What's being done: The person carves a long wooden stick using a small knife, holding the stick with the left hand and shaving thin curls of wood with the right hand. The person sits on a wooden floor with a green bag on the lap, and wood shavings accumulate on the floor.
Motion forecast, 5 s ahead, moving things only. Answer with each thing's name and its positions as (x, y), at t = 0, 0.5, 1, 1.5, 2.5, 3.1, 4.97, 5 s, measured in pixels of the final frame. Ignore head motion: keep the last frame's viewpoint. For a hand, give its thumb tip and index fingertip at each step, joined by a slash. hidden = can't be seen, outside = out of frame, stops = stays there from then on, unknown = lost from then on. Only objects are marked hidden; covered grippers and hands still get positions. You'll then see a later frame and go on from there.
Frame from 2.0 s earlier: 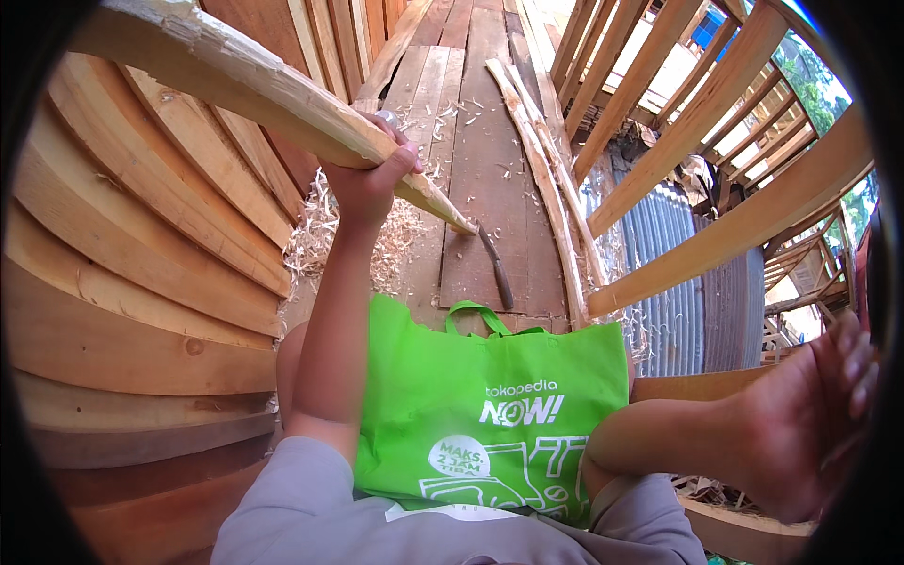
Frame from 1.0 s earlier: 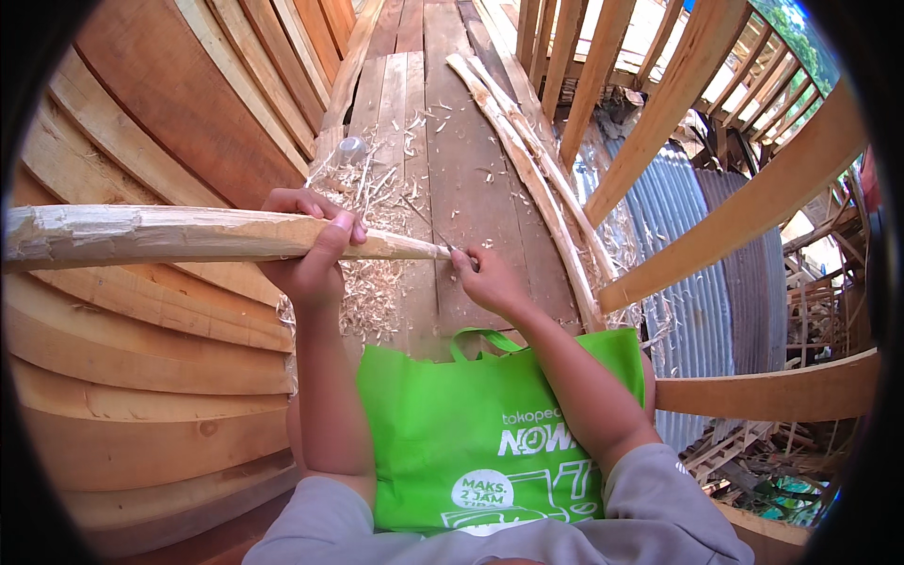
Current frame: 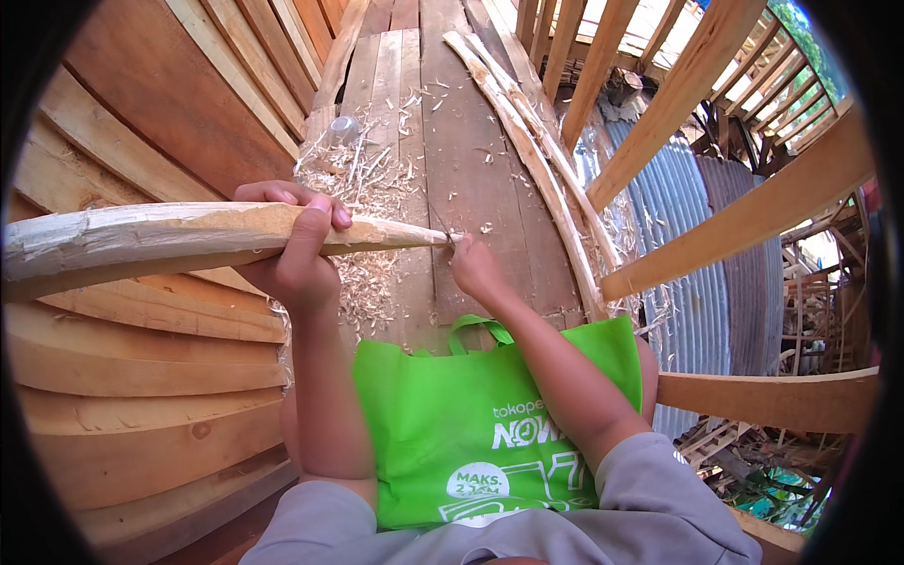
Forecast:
long carved wooden stick: (226, 233) (216, 231) (204, 234) (209, 227) (209, 228) (209, 225) stops
small knife: (448, 236) (452, 245) (432, 237) (447, 238) (447, 230) (427, 224) (477, 248) (475, 249)
right hand: (463, 232)/(462, 261) (451, 248)/(452, 261) (443, 241)/(446, 260) (446, 244)/(450, 260) (457, 241)/(460, 262) (444, 240)/(450, 263) (472, 244)/(482, 262) (470, 245)/(479, 265)

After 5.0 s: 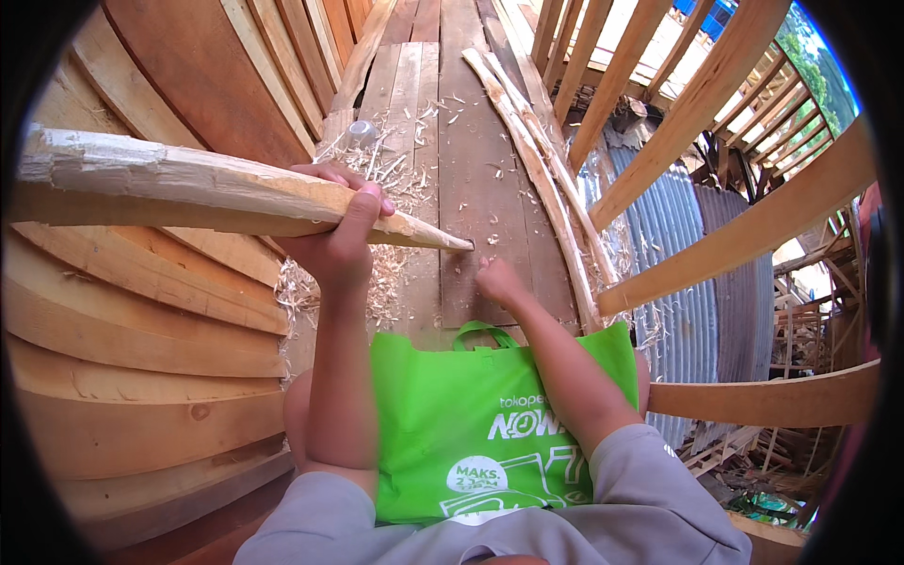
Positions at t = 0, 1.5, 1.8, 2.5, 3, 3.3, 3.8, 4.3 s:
long carved wooden stick: (247, 195) (249, 214) (258, 209) (270, 208) (276, 213) (285, 209) (269, 210) (265, 205)
small knife: (482, 257) (435, 236) (447, 238) (454, 229) (461, 240) (465, 242) (479, 257) (516, 236)
left hand: (369, 186)/(338, 184) (342, 181)/(332, 189) (353, 177)/(337, 184) (353, 180)/(333, 187) (355, 180)/(329, 182) (361, 184)/(337, 182) (359, 181)/(327, 181) (350, 185)/(319, 182)
right hand: (476, 253)/(483, 273) (438, 238)/(441, 261) (454, 242)/(456, 262) (461, 244)/(463, 266) (466, 245)/(469, 262) (468, 247)/(470, 265) (476, 256)/(485, 279) (509, 254)/(516, 259)

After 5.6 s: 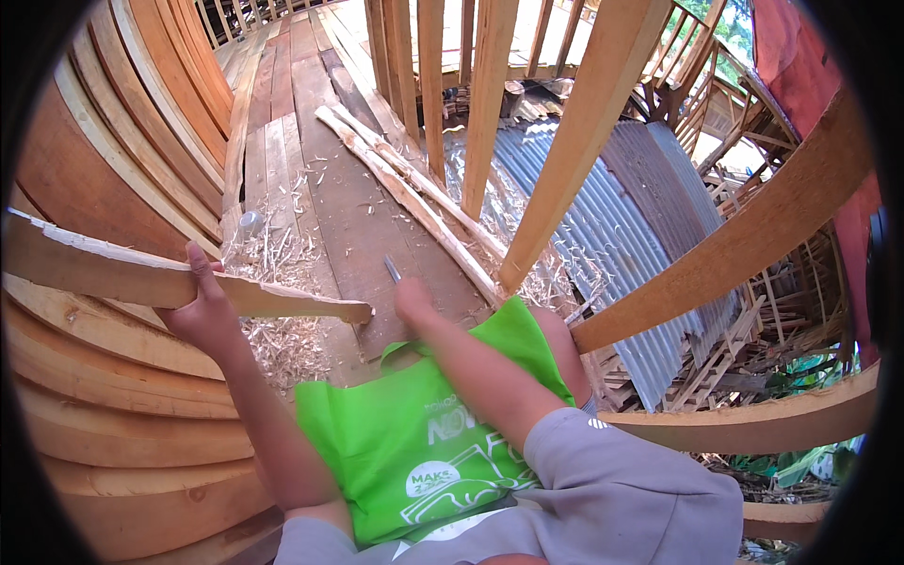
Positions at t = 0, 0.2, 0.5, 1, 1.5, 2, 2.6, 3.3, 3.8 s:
long carved wooden stick: (177, 285) (180, 285) (186, 285) (196, 285) (195, 289) (170, 283) (143, 267) (236, 205) (230, 210)
small knife: (394, 273) (385, 275) (368, 278) (347, 287) (357, 310) (359, 276) (318, 285) (341, 266) (339, 270)
left hand: (194, 244)/(166, 261) (190, 260)/(165, 270) (197, 261)/(189, 259) (227, 265)/(223, 257) (225, 272)/(221, 259) (217, 267)/(212, 258) (211, 269)/(216, 262) (281, 474)/(277, 463) (322, 487)/(301, 471)
right hand: (402, 297)/(403, 295) (394, 301)/(397, 299) (373, 290)/(374, 292) (352, 296)/(365, 318) (361, 312)/(378, 333) (362, 287)/(384, 301) (327, 316)/(335, 309) (343, 298)/(355, 299) (342, 299)/(355, 298)

